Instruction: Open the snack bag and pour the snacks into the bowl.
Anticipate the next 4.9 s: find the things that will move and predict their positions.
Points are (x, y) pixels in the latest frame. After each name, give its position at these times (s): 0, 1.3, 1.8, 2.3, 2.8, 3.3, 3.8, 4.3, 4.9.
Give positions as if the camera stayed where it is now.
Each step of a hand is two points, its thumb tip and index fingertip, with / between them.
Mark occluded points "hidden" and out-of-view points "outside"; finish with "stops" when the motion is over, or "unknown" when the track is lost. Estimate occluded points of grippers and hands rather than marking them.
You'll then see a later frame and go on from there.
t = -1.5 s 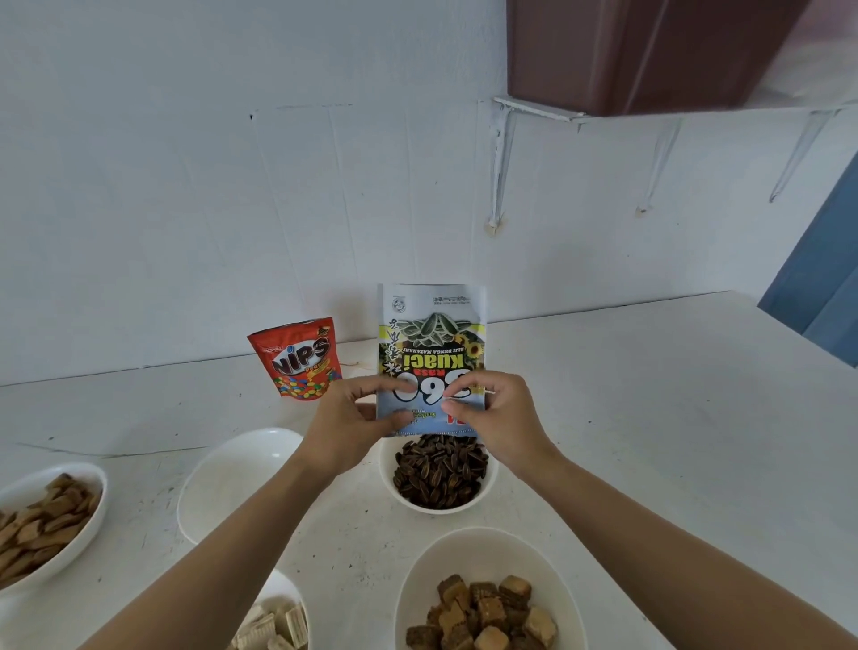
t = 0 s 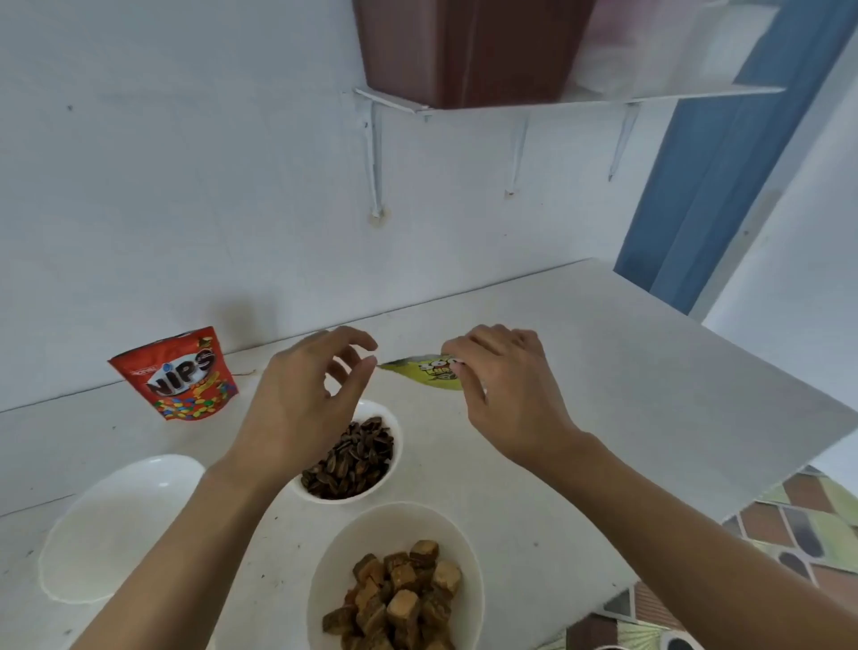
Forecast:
Kuaci sunflower seed bag: (432, 371) outside outside outside outside hidden hidden hidden hidden
red Nips candy bag: (181, 375) (181, 375) (181, 375) (181, 375) (181, 375) (181, 375) (181, 375) (179, 376) (165, 355)
left hand: (374, 359)/(380, 351) outside outside outside outside/(755, 642) (306, 625)/(294, 636) (136, 410)/(128, 397) (144, 366)/(148, 348) (90, 323)/(110, 323)
right hand: (466, 364)/(448, 358) outside outside outside (782, 637)/(752, 618) (367, 568)/(367, 561) (175, 386)/(182, 379) (178, 353)/(167, 333) (177, 306)/(166, 307)

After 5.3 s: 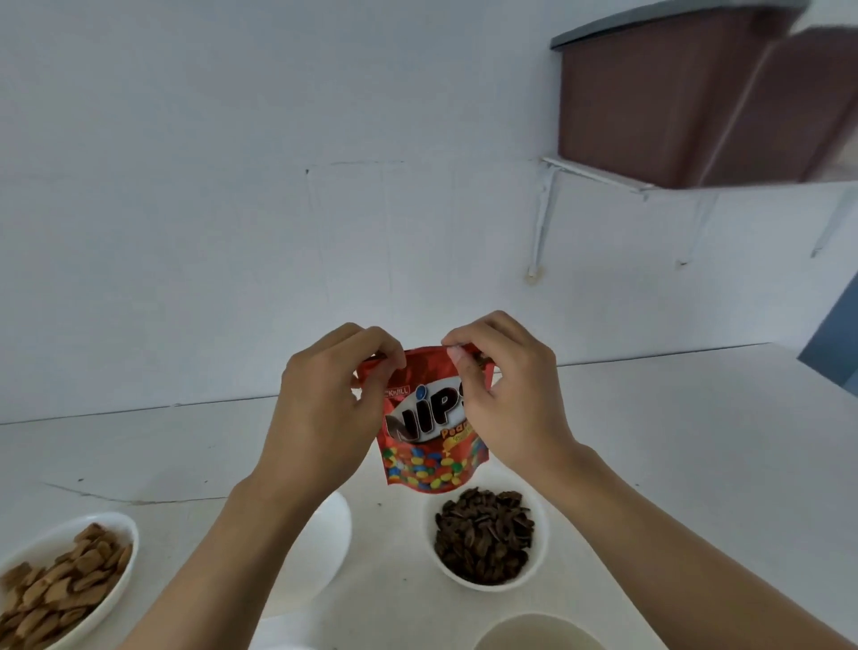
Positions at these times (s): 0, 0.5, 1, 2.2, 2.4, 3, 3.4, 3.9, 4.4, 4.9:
red Nips candy bag: (429, 417) (682, 517) (727, 602) (741, 599) (740, 603) (732, 603) (712, 586) (734, 594) (729, 584) (727, 597)
left hand: (382, 359)/(397, 364) (643, 479)/(687, 477) (750, 579)/(765, 558) (774, 540)/(754, 564) (769, 550)/(751, 567) (728, 547)/(745, 577) (706, 541)/(703, 562) (780, 593)/(781, 574) (765, 556)/(716, 547) (766, 574)/(695, 556)
right hand: (459, 345)/(448, 345) (706, 444)/(706, 443) (740, 537)/(735, 529) (747, 526)/(741, 527) (745, 521)/(733, 525) (766, 533)/(728, 532) (747, 533)/(730, 533) (752, 566)/(738, 558) (765, 538)/(763, 540) (770, 577)/(778, 573)

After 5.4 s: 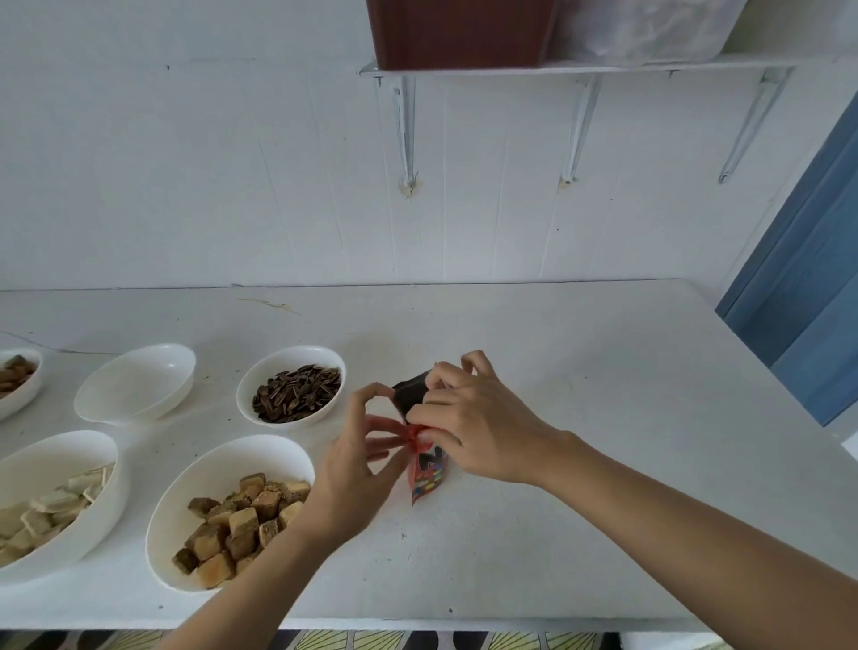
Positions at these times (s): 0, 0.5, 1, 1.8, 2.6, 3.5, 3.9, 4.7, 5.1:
red Nips candy bag: (424, 442) (413, 386) (284, 315) (9, 307) (23, 334) (46, 349) (45, 344) (33, 345) (45, 341)
left hand: (414, 447)/(394, 398) (389, 410)/(381, 390) (260, 367)/(250, 360) outside outside (5, 333)/(1, 313) (8, 327)/(0, 305) outside (9, 314)/(18, 293)
right hand: (424, 430)/(423, 429) (401, 342)/(393, 324) (261, 266)/(246, 251) outside (69, 304)/(78, 292) (107, 342)/(125, 328) (110, 348)/(126, 332) (92, 346)/(112, 334) (105, 353)/(121, 343)

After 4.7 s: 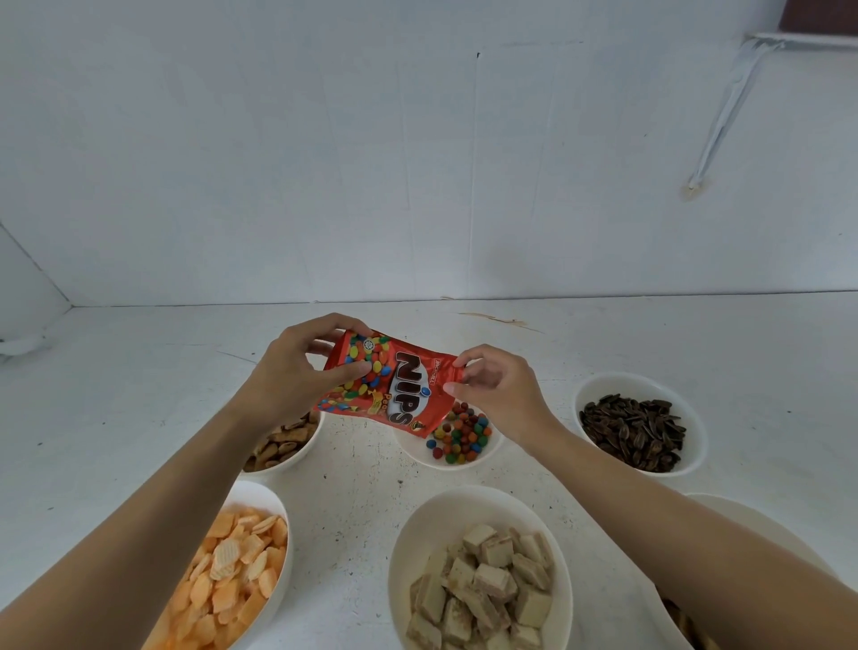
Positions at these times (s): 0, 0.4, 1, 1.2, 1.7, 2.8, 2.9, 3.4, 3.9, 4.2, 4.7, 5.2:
red Nips candy bag: (394, 383) (402, 378) (420, 372) (423, 357) (433, 363) (422, 340) (418, 354) (414, 367) (438, 362) (492, 371) (834, 404) outside
left hand: (368, 360)/(367, 334) (386, 349)/(388, 324) (420, 342)/(425, 307) (419, 326)/(430, 291) (427, 341)/(444, 300) (396, 330)/(404, 294) (397, 340)/(410, 307) (378, 359)/(367, 329) (384, 349)/(377, 344) (464, 318)/(452, 309) (846, 391)/(803, 376) outside
right hand: (443, 382)/(455, 366) (450, 389)/(462, 376) (461, 387)/(476, 379) (468, 376)/(482, 366) (470, 383)/(485, 378) (470, 359)/(485, 353) (465, 367)/(479, 359) (466, 354)/(477, 348) (475, 310)/(475, 306) (509, 303)/(502, 286) outside/(857, 363) outside

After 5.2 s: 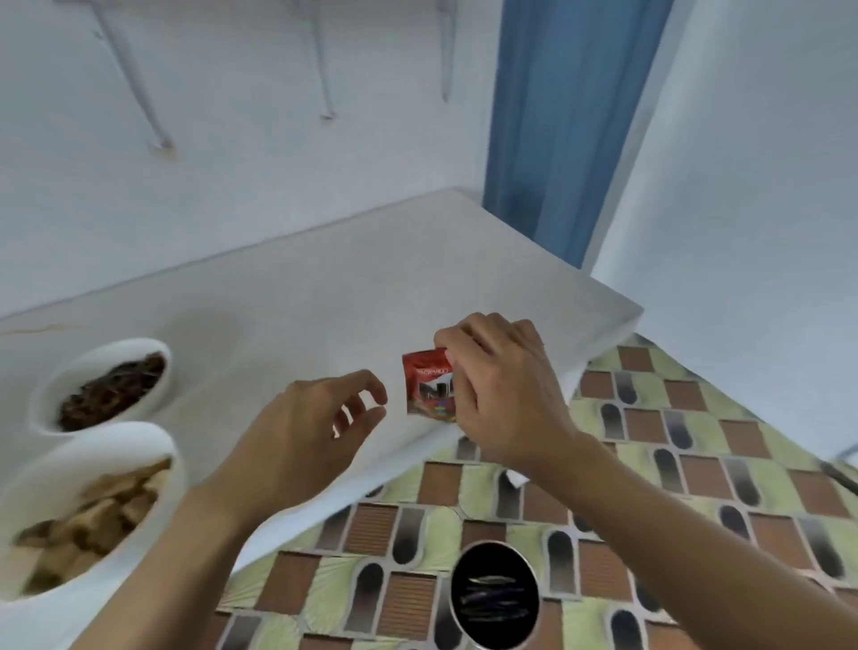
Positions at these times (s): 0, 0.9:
red Nips candy bag: (433, 385) (497, 543)
left hand: (383, 409)/(386, 403) (479, 554)/(479, 554)
right hand: (459, 367)/(446, 350) (511, 557)/(500, 533)

